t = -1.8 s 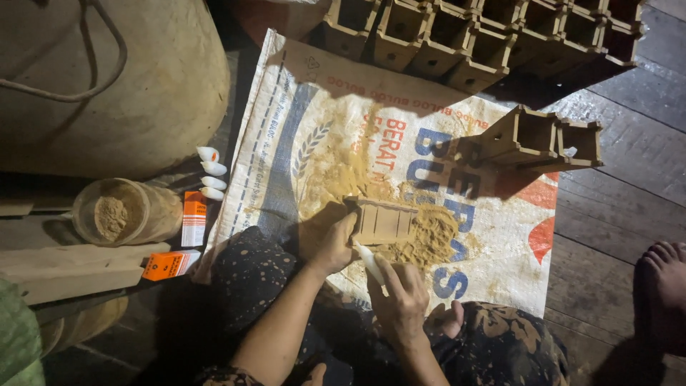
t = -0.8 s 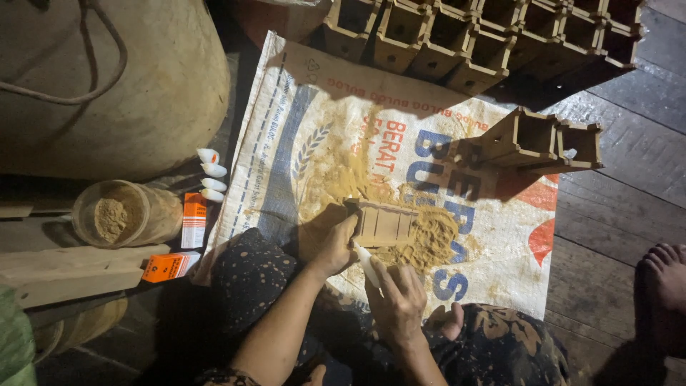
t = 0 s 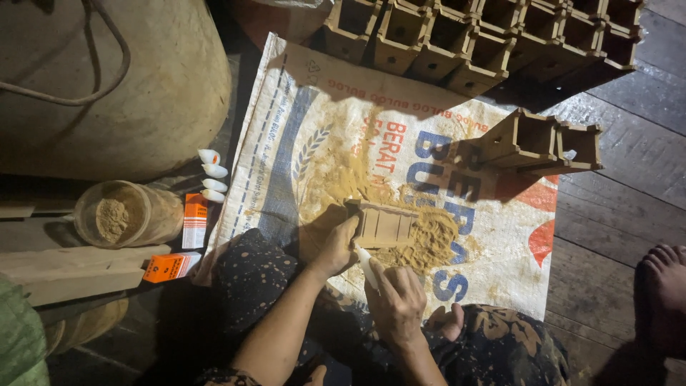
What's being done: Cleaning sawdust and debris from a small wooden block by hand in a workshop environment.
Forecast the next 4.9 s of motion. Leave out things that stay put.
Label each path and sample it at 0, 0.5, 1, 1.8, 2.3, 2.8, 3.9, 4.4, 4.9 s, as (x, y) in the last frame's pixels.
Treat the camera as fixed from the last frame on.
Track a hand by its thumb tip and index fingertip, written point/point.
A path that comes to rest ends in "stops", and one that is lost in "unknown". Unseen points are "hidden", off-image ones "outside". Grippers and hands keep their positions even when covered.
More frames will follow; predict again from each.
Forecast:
small white glue bottle: (368, 267) (368, 267) (377, 268) (389, 267) (395, 268) (400, 269) (408, 266) (414, 268) (418, 268)
left hand: (359, 243)/(372, 216) (369, 245)/(374, 225) (368, 250)/(372, 226) (377, 251)/(370, 235) (381, 253)/(376, 226) (382, 255)/(375, 228) (379, 255)/(373, 228) (380, 255)/(375, 229) (379, 257)/(370, 225)
right hand: (371, 269)/(373, 260) (373, 269)/(373, 262) (379, 269)/(381, 260) (388, 268)/(394, 260) (395, 267)/(400, 261) (399, 265)/(404, 261) (407, 266)/(414, 259) (412, 264)/(415, 261) (415, 264)/(422, 259)

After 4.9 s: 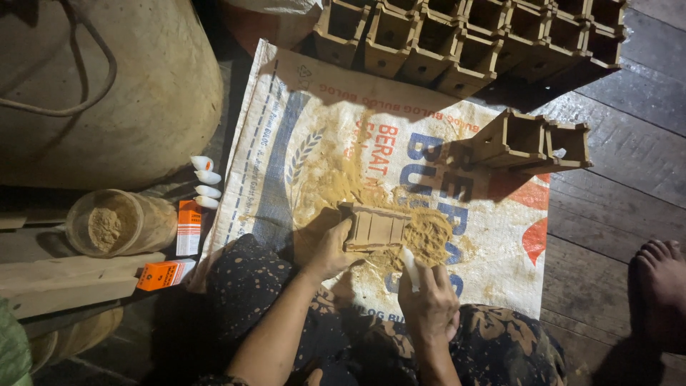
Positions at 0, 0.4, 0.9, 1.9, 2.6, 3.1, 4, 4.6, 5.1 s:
small grooved wooden box: (376, 228) (377, 228) (377, 229) (379, 228) (377, 230) (345, 202) (373, 240) (389, 254) (372, 233)
small white glue bottle: (412, 269) (418, 267) (394, 271) (368, 272) (430, 254) (487, 257) (495, 245) stops
left hand: (373, 259)/(364, 227) (372, 256)/(366, 229) (373, 256)/(365, 233) (358, 248)/(362, 241) (373, 255)/(364, 235) (345, 231)/(348, 225) (350, 227)/(345, 232) (345, 268)/(364, 241) (371, 241)/(348, 251)
right hand: (409, 265)/(415, 260) (414, 265)/(422, 263) (391, 269)/(397, 264) (365, 276)/(373, 268) (426, 262)/(437, 256) (477, 252)/(490, 253) (403, 263)/(406, 242) (427, 250)/(418, 246) (428, 254)/(431, 243)

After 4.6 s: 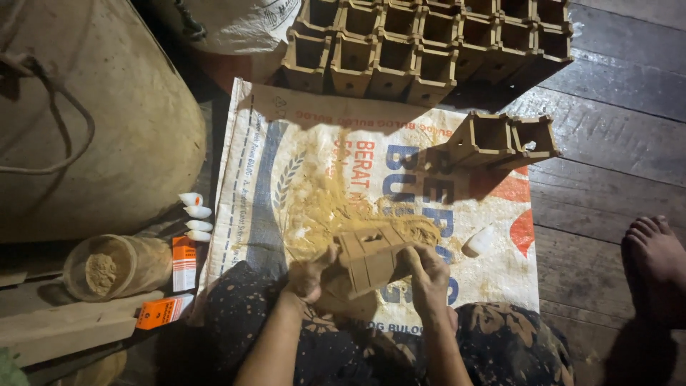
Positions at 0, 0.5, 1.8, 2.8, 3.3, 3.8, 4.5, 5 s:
small grooved wooden box: (369, 259) (354, 242) (358, 250) (361, 260) stops
left hand: (325, 278)/(341, 250) (353, 250)/(333, 263) (352, 262)/(336, 265) (354, 266)/(340, 267) (353, 265)/(341, 265) (355, 267)/(340, 269) (365, 270)/(347, 271) (352, 264)/(340, 265)
right hand: (407, 252)/(399, 249) (416, 256)/(416, 246) (382, 253)/(387, 243) (387, 261)/(394, 243) (404, 261)/(404, 257) (386, 261)/(390, 251) (396, 249)/(398, 242) (405, 256)/(408, 256)

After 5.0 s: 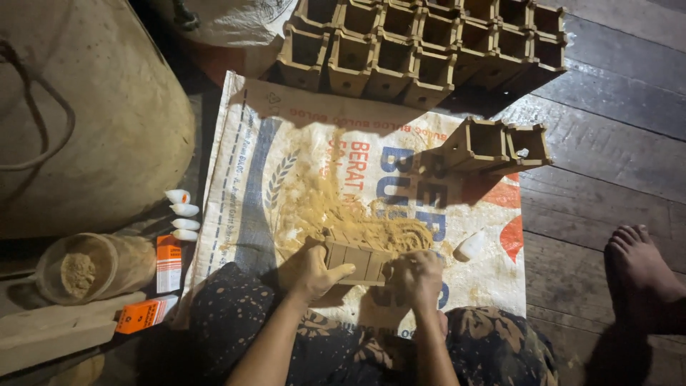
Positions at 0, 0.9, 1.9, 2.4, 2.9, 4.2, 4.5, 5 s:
left hand: (347, 268)/(334, 269) (358, 277)/(344, 276) (358, 278)/(339, 273) (362, 277)/(341, 275) (362, 281)/(344, 279) (354, 273)/(343, 267) (356, 270)/(337, 269) (361, 269)/(348, 270)
right hand: (400, 260)/(402, 260) (392, 247)/(392, 245) (375, 262)/(381, 250) (375, 263)/(383, 249) (371, 261)/(381, 243) (352, 264)/(359, 244) (355, 263)/(365, 241) (410, 251)/(411, 248)

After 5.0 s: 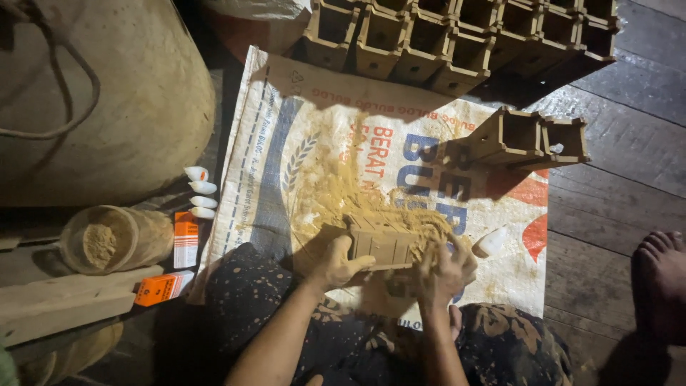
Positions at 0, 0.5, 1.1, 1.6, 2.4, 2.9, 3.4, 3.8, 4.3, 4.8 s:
left hand: (378, 261)/(364, 262) (376, 264)/(366, 263) (371, 268)/(365, 265) (369, 267)/(358, 263) (372, 258)/(360, 259) (354, 268)/(364, 256) (373, 267)/(362, 256) (372, 267)/(371, 252) (373, 265)/(360, 261) (363, 266)/(353, 259)
right hand: (428, 246)/(429, 243) (433, 242)/(434, 248) (375, 252)/(379, 240) (363, 260)/(371, 235) (428, 248)/(431, 252) (365, 235)/(368, 239) (358, 260)/(362, 234) (359, 259)/(358, 236) (383, 267)/(392, 242) (371, 267)/(373, 246)

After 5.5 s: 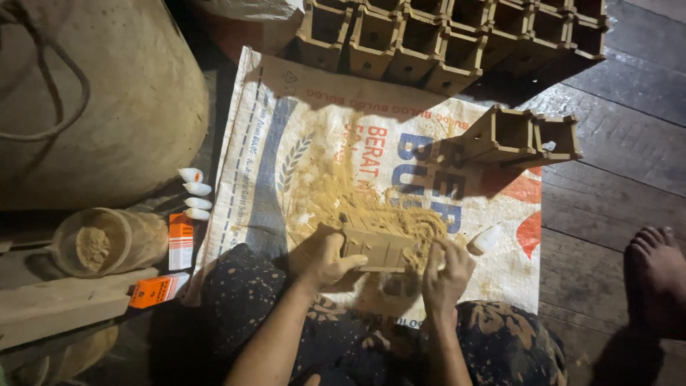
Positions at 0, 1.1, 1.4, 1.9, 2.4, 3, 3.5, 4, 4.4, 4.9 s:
right hand: (431, 250)/(432, 242) (395, 252)/(400, 244) (395, 247)/(401, 241) (408, 257)/(411, 258) (391, 255)/(398, 250) (401, 245)/(403, 240) (408, 258)/(412, 257) (403, 256)/(409, 250) (402, 253)/(410, 244) (409, 263)/(411, 250)

